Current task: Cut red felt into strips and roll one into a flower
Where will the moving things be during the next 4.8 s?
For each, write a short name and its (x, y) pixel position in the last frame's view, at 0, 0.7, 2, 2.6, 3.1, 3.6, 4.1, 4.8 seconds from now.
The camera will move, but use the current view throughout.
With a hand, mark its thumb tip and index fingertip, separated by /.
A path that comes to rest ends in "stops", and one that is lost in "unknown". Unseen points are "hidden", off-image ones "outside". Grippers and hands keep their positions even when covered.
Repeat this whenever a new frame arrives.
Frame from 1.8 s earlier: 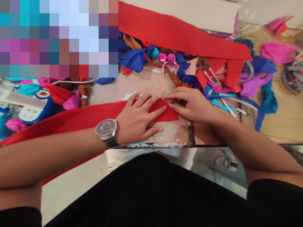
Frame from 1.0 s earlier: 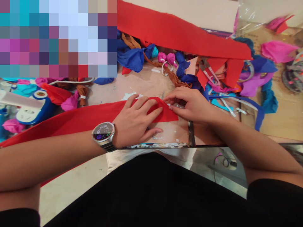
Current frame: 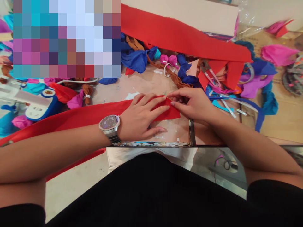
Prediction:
long red felt strip: (85, 117) (114, 120) (104, 164) (141, 130) (144, 127) (142, 127) (143, 125) (145, 125)
left hand: (165, 129)/(171, 107) (157, 104)/(156, 97) unknown
right hand: (170, 104)/(166, 99) (175, 97)/(172, 89) (175, 94)/(173, 88) (173, 94)/(172, 90) (172, 99)/(170, 97) (171, 98)/(170, 96) (173, 95)/(171, 96) (173, 97)/(171, 95)

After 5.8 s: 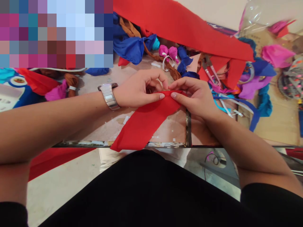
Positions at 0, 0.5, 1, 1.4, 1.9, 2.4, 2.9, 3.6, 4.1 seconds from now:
right hand: (169, 95)/(169, 90) (170, 96)/(169, 90) (170, 95)/(169, 90) (169, 96)/(169, 90) (170, 97)/(169, 90) (164, 102)/(165, 99) (164, 101)/(166, 101) stops

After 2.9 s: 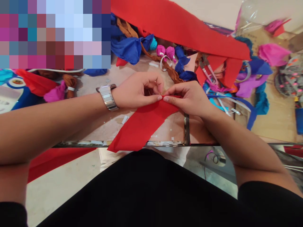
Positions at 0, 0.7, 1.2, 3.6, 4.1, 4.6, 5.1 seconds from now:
long red felt strip: (138, 126) (138, 125) (138, 127) (94, 76) (63, 68) (70, 66) (66, 64)
right hand: (162, 100)/(164, 100) (163, 96)/(164, 97) (161, 98)/(164, 99) (170, 80)/(170, 83) (167, 86)/(168, 88) (172, 84)/(169, 84) (170, 86)/(167, 83)

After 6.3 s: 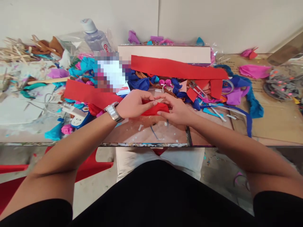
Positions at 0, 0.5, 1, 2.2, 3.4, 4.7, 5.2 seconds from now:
long red felt strip: (107, 100) (137, 111) (130, 107) (109, 113) (123, 118) (128, 121) (130, 124)
left hand: (157, 104)/(154, 107) (140, 108)/(139, 104) (123, 114)/(124, 109) (55, 137)/(51, 118) (67, 136)/(68, 133) (164, 105)/(166, 100) (167, 105)/(165, 106)
right hand: (159, 114)/(154, 100) (168, 114)/(169, 108) (170, 110)/(173, 105) (161, 111)/(163, 106) (164, 111)/(162, 105) (167, 110)/(166, 104) (172, 108)/(168, 102)

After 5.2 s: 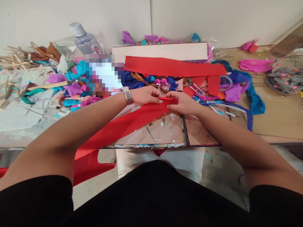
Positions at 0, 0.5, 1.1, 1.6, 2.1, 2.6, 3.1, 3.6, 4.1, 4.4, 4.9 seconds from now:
long red felt strip: (125, 125) (129, 124) (130, 124) (129, 125) (131, 123) stops
left hand: (162, 105)/(160, 106) (160, 102)/(159, 102) (163, 100)/(160, 101) stops
right hand: (168, 107)/(164, 101) (165, 98)/(165, 98) (165, 103)/(164, 96) (165, 100)/(164, 97) stops

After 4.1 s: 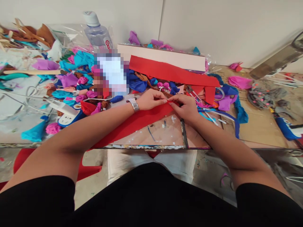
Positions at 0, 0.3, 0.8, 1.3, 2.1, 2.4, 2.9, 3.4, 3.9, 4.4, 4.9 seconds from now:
long red felt strip: (133, 124) (133, 124) (133, 125) (133, 125) (133, 125) (132, 124) (126, 122) (127, 130) (124, 139) (130, 138) (129, 138)
left hand: (169, 102)/(165, 104) (168, 102)/(165, 104) (168, 102)/(166, 104) (169, 103)/(166, 105) (168, 102)/(167, 104) (168, 102)/(167, 103) (170, 99)/(167, 100) (167, 103)/(167, 103) (164, 107)/(161, 109) (164, 111)/(162, 113) (161, 112)/(160, 114)
right hand: (170, 103)/(168, 102) (169, 103)/(168, 101) (170, 103)/(168, 102) (169, 103)/(168, 103) (170, 103)/(169, 103) (170, 102)/(169, 102) (170, 99)/(170, 100) (170, 103)/(169, 104) (166, 108)/(165, 109) (165, 110)/(165, 111) (164, 111)/(163, 112)

